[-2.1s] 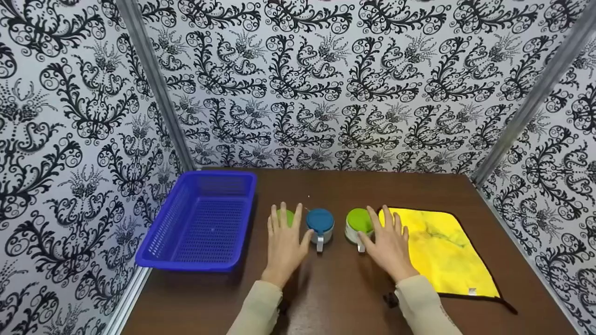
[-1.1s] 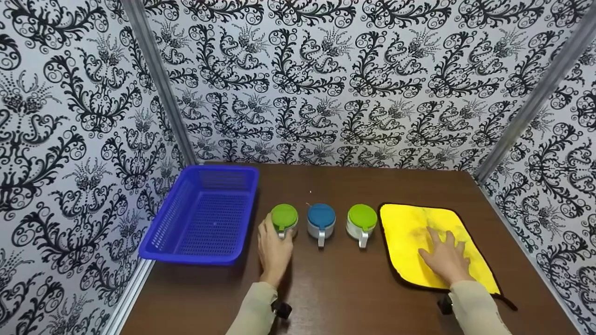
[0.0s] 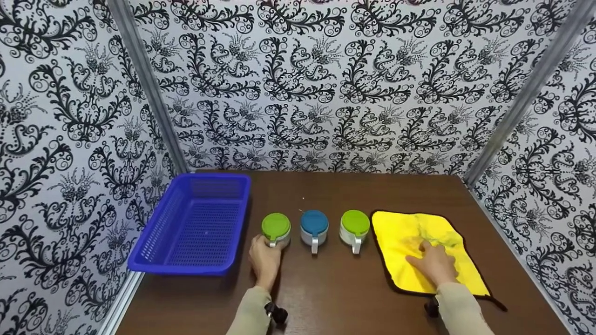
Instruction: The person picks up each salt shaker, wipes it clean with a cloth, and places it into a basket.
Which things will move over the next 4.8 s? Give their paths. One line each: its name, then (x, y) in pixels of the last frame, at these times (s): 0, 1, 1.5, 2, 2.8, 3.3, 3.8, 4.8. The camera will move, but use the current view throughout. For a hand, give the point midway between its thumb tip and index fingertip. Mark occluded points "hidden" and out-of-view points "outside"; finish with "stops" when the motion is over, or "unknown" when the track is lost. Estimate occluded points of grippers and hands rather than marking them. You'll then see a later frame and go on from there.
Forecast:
green-lidded salt shaker: (276, 229) (273, 229) (268, 225) (270, 222) (280, 215) (284, 215) (291, 218) (291, 219)
yellow cloth: (426, 249) (418, 251) (414, 250) (412, 239) (389, 225) (357, 227) (323, 230) (306, 242)
left hand: (280, 247) (274, 247) (270, 243) (270, 240) (278, 235) (283, 236) (290, 240) (292, 243)
right hand: (415, 257) (429, 261) (428, 250) (434, 236) (405, 221) (367, 222) (332, 222) (315, 228)

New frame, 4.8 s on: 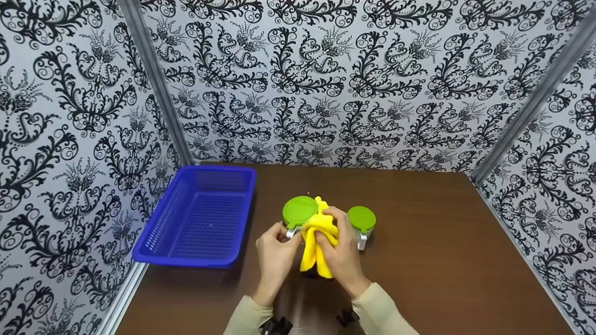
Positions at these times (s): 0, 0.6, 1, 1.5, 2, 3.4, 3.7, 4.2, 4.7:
green-lidded salt shaker: (300, 215) (303, 217) (303, 218) (307, 224) (306, 227) (308, 227) (309, 230) stops
yellow cloth: (318, 240) (321, 251) (323, 248) (328, 241) (324, 243) (330, 244) (329, 241) (326, 241) (328, 258)
left hand: (298, 239) (302, 239) (301, 241) (305, 246) (305, 251) (307, 243) (309, 244) (307, 245) (305, 255)
right hand: (321, 224) (333, 231) (332, 229) (335, 222) (330, 224) (342, 229) (336, 227) (329, 234) (333, 237)

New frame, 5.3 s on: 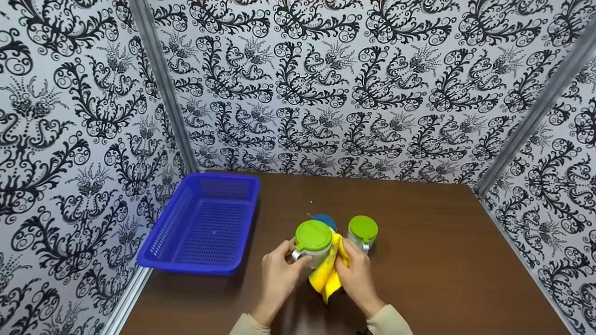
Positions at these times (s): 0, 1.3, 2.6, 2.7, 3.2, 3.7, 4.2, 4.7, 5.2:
green-lidded salt shaker: (314, 241) (317, 247) (322, 253) (322, 253) (325, 259) (327, 262) (326, 261) (335, 274) (336, 279)
yellow cloth: (329, 267) (339, 255) (346, 257) (347, 259) (350, 267) (350, 281) (351, 270) (343, 245) (346, 262)
left hand: (306, 259) (307, 266) (307, 272) (307, 273) (308, 274) (310, 276) (309, 276) (316, 285) (317, 289)
right hand: (336, 250) (335, 237) (338, 237) (340, 238) (336, 245) (336, 258) (343, 248) (347, 243) (336, 254)

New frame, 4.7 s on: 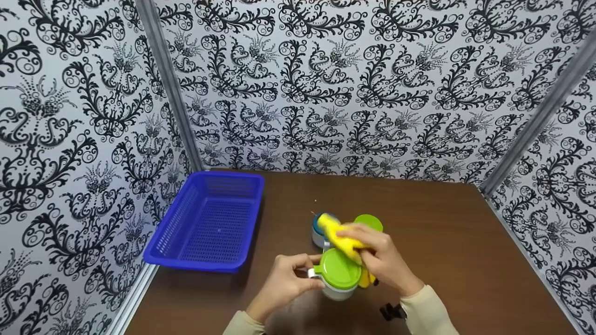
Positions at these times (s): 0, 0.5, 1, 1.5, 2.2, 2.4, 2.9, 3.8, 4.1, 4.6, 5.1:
green-lidded salt shaker: (340, 273) (340, 277) (335, 267) (324, 252) (324, 252) (326, 251) (326, 253) (328, 254) (331, 256) (330, 256) (319, 257)
yellow cloth: (347, 244) (350, 260) (361, 266) (345, 253) (347, 253) (351, 249) (346, 254) (347, 252) (351, 249) (348, 253) (330, 250)
left hand: (320, 283) (322, 287) (320, 279) (318, 267) (317, 267) (318, 267) (321, 262) (322, 270) (321, 275) (324, 272) (323, 267)
right hand: (352, 242) (340, 253) (341, 245) (335, 245) (338, 244) (345, 238) (338, 243) (339, 241) (346, 237) (339, 242) (325, 257)

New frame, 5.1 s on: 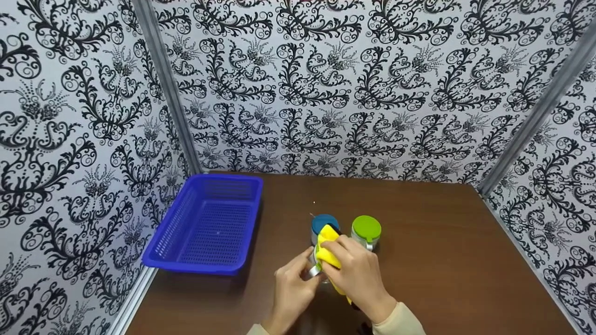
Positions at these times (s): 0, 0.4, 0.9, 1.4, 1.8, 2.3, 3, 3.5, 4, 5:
green-lidded salt shaker: (319, 258) (323, 260) (330, 258) (326, 261) (314, 259) (308, 238) (263, 185) (229, 180) (215, 196) (210, 200)
yellow cloth: (329, 251) (335, 248) (348, 249) (338, 246) (324, 249) (336, 253) (361, 266) (369, 274) (372, 280) (366, 281)
left hand: (323, 268) (322, 263) (322, 265) (324, 270) (317, 260) (301, 252) (256, 195) (226, 190) (213, 204) (199, 202)
right hand: (324, 258) (329, 245) (343, 234) (332, 241) (320, 254) (328, 251) (356, 255) (363, 265) (366, 272) (362, 273)

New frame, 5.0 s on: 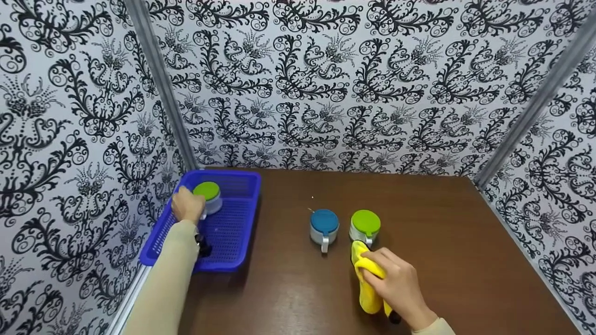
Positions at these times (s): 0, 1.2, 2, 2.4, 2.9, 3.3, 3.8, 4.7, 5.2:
yellow cloth: (368, 276) (368, 272) (363, 272) (362, 267) (351, 260) (342, 259) (340, 270) (340, 262) (343, 263)
blue-lidded salt shaker: (324, 226) (324, 226) (326, 225) (326, 229) (332, 233) (337, 239) (328, 243) (323, 251) (330, 254)
left hand: (196, 199) (306, 226) (327, 244) (323, 244) (325, 250) (327, 259) (317, 261) (311, 270) (317, 273)
right hand: (363, 268) (366, 261) (360, 260) (361, 255) (349, 250) (338, 254) (341, 266) (341, 257) (342, 258)

